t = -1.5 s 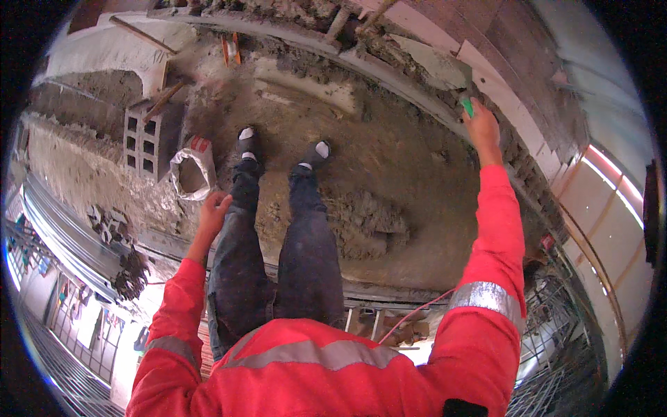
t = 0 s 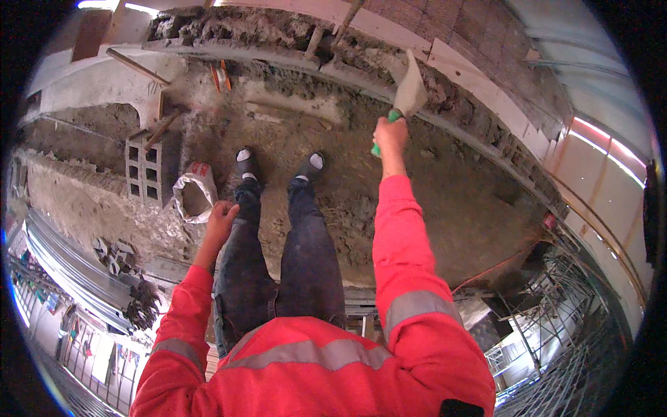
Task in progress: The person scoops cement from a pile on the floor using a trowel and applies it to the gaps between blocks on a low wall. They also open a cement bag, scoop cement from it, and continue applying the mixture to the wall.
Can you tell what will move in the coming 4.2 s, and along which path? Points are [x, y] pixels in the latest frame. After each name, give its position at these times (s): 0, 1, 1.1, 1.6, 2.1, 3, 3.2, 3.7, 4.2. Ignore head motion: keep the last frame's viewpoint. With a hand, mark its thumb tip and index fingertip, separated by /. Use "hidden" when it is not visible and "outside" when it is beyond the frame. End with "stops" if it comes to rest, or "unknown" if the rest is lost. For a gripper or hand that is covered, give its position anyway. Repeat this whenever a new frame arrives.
trowel with green handle: [407, 98] [322, 106] [286, 111] [240, 57] [260, 82] [203, 182] [210, 188] [203, 198] [191, 199]
left hand: [236, 207]/[232, 209] [204, 220]/[201, 223] [205, 225]/[202, 228] [221, 246]/[218, 249] [227, 239]/[226, 243] [227, 236]/[231, 240] [223, 238]/[227, 240] [233, 239]/[237, 240] [236, 242]/[240, 247]
right hand: [384, 119]/[389, 122] [293, 131]/[293, 131] [266, 146]/[267, 147] [248, 72]/[250, 79] [272, 109]/[275, 115] [211, 194]/[215, 186] [217, 200]/[223, 193] [211, 205]/[217, 202] [201, 205]/[208, 202]

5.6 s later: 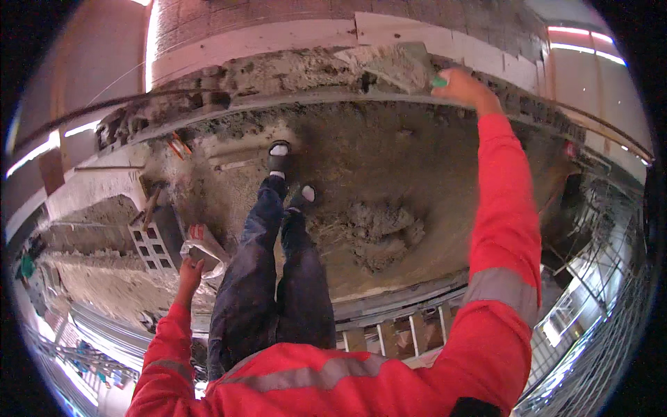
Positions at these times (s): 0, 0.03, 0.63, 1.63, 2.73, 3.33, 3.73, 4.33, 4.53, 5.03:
trowel with green handle: [403, 66] [403, 63] [446, 73] [332, 92] [392, 90] [434, 87] [413, 110] [439, 96] [449, 87] [375, 98]
left hand: [202, 261]/[195, 261] [201, 258]/[194, 258] [193, 223]/[189, 219] [205, 215]/[198, 216] [239, 219]/[230, 221] [247, 218]/[238, 220] [252, 214]/[243, 219] [251, 221]/[242, 218] [251, 220]/[242, 220] [251, 232]/[241, 237]
right hand: [436, 92]/[441, 81] [437, 89]/[442, 75] [449, 108]/[461, 108] [334, 125]/[346, 135] [401, 105]/[398, 119] [439, 104]/[434, 117] [433, 125]/[433, 135] [449, 115]/[440, 126] [450, 102]/[440, 111] [388, 116]/[387, 134]

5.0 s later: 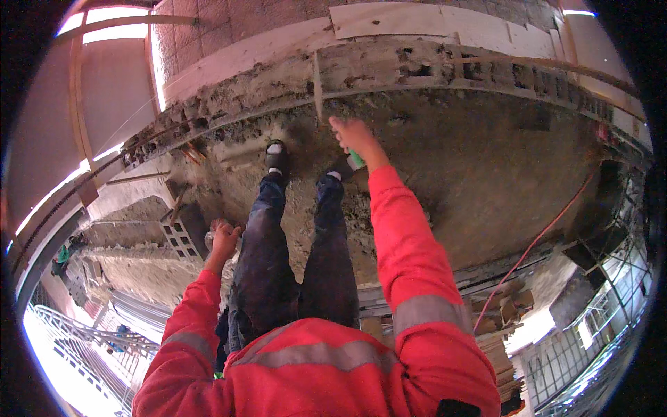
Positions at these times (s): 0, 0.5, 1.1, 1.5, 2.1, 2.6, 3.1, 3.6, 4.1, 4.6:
trowel with green handle: [320, 104] [376, 85] [348, 116] [230, 242] [230, 231] [232, 245] [218, 250] [200, 231] [328, 177] [477, 128]
left hand: [238, 229]/[231, 234] [239, 248]/[234, 251] [258, 255]/[257, 259] [257, 268]/[262, 271] [259, 267]/[266, 267] [256, 270]/[259, 269] [264, 263]/[265, 260] [253, 265]/[256, 269] [231, 262]/[227, 263] [235, 217]/[233, 217]
right hand: [333, 120]/[341, 136] [377, 106]/[377, 119] [354, 140]/[359, 147] [237, 247]/[243, 247] [238, 237]/[242, 234] [239, 249]/[241, 247] [229, 255]/[231, 253] [218, 244]/[222, 242] [335, 213]/[339, 218] [455, 147]/[452, 151]

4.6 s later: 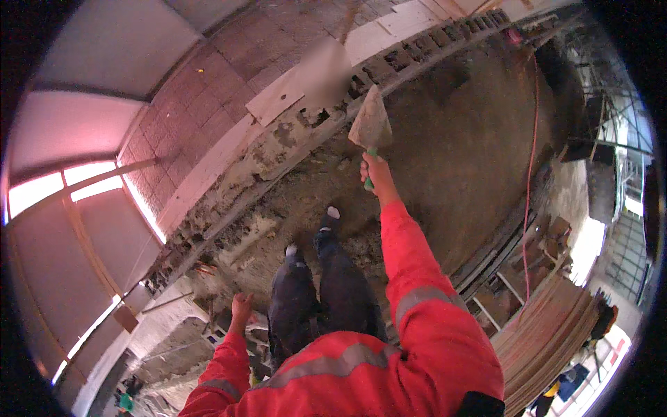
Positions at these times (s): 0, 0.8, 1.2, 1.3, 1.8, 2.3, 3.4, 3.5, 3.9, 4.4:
trowel with green handle: [371, 129] [372, 86] [361, 100] [354, 107] [374, 100] [378, 100] [397, 80] [391, 82] [400, 98] [451, 50]
left hand: [252, 296]/[251, 297] [214, 246]/[210, 250] [230, 245]/[224, 246] [236, 251]/[231, 252] [276, 261]/[271, 260] [295, 252]/[289, 251] [305, 246]/[298, 250] [306, 246]/[299, 249] [307, 240]/[298, 245] [305, 256]/[296, 262]
right hand: [365, 155]/[366, 159] [347, 90]/[352, 96] [332, 107]/[342, 113] [325, 114]/[335, 120] [347, 114]/[356, 119] [395, 118]/[399, 120] [408, 88]/[412, 101] [405, 89]/[410, 103] [420, 99]/[425, 101] [446, 69]/[439, 77]

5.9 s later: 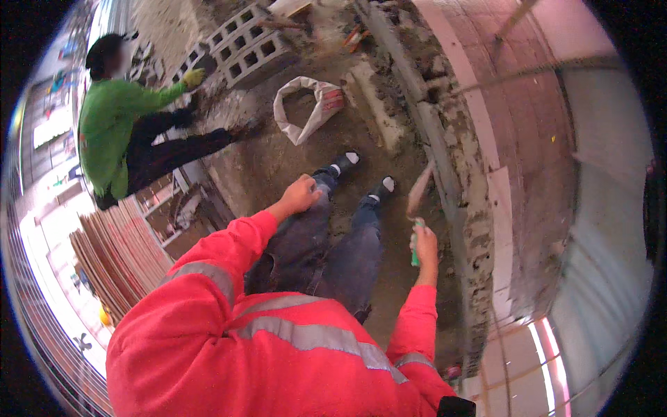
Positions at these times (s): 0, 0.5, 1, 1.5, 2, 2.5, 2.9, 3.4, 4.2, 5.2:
trowel with green handle: [417, 200] [373, 141] [419, 279] [372, 295] [344, 293] [323, 296] [341, 305] [323, 329] [392, 370] [443, 315]
open white cement bag: [305, 108] [305, 108] [306, 108] [304, 107] [320, 96] [350, 116] [412, 216] [440, 322] [429, 340] [437, 312]
left hand: [320, 192]/[312, 189] [294, 144]/[283, 144] [282, 121]/[279, 123] [276, 121]/[272, 122] [285, 92]/[287, 92] [318, 93]/[323, 93] [406, 196]/[412, 194] [451, 319]/[455, 320] [433, 339]/[435, 336] [437, 306]/[439, 301]
right hand: [417, 223]/[413, 230] [377, 171]/[381, 175] [410, 298]/[414, 304] [361, 315]/[359, 319] [324, 312]/[321, 317] [302, 301]/[296, 304] [322, 303]/[315, 302] [307, 320]/[307, 318] [377, 377]/[375, 374] [436, 326]/[435, 325]

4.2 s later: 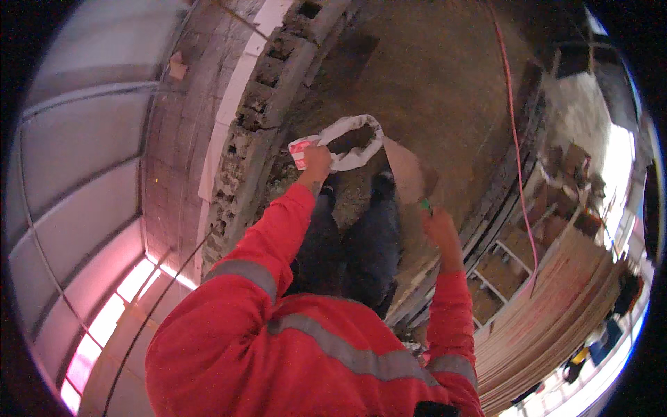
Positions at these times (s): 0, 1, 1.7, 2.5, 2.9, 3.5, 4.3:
trowel with green handle: [410, 181] [331, 107] [338, 122] [337, 130] [339, 96] [250, 92] [264, 127]
open white cement bag: [340, 144] [324, 137] [317, 138] [320, 143] [323, 141] [324, 142] [322, 146]
left hand: [324, 156]/[324, 150] [310, 158]/[309, 156] [314, 147]/[312, 146] [307, 156]/[307, 159] [311, 157]/[309, 156] [318, 158]/[315, 160] [313, 161]/[312, 164]
right hand: [423, 218]/[428, 213] [351, 102]/[353, 99] [351, 127]/[353, 125] [357, 123]/[365, 125] [365, 78]/[374, 81] [271, 69]/[264, 63] [274, 123]/[283, 127]

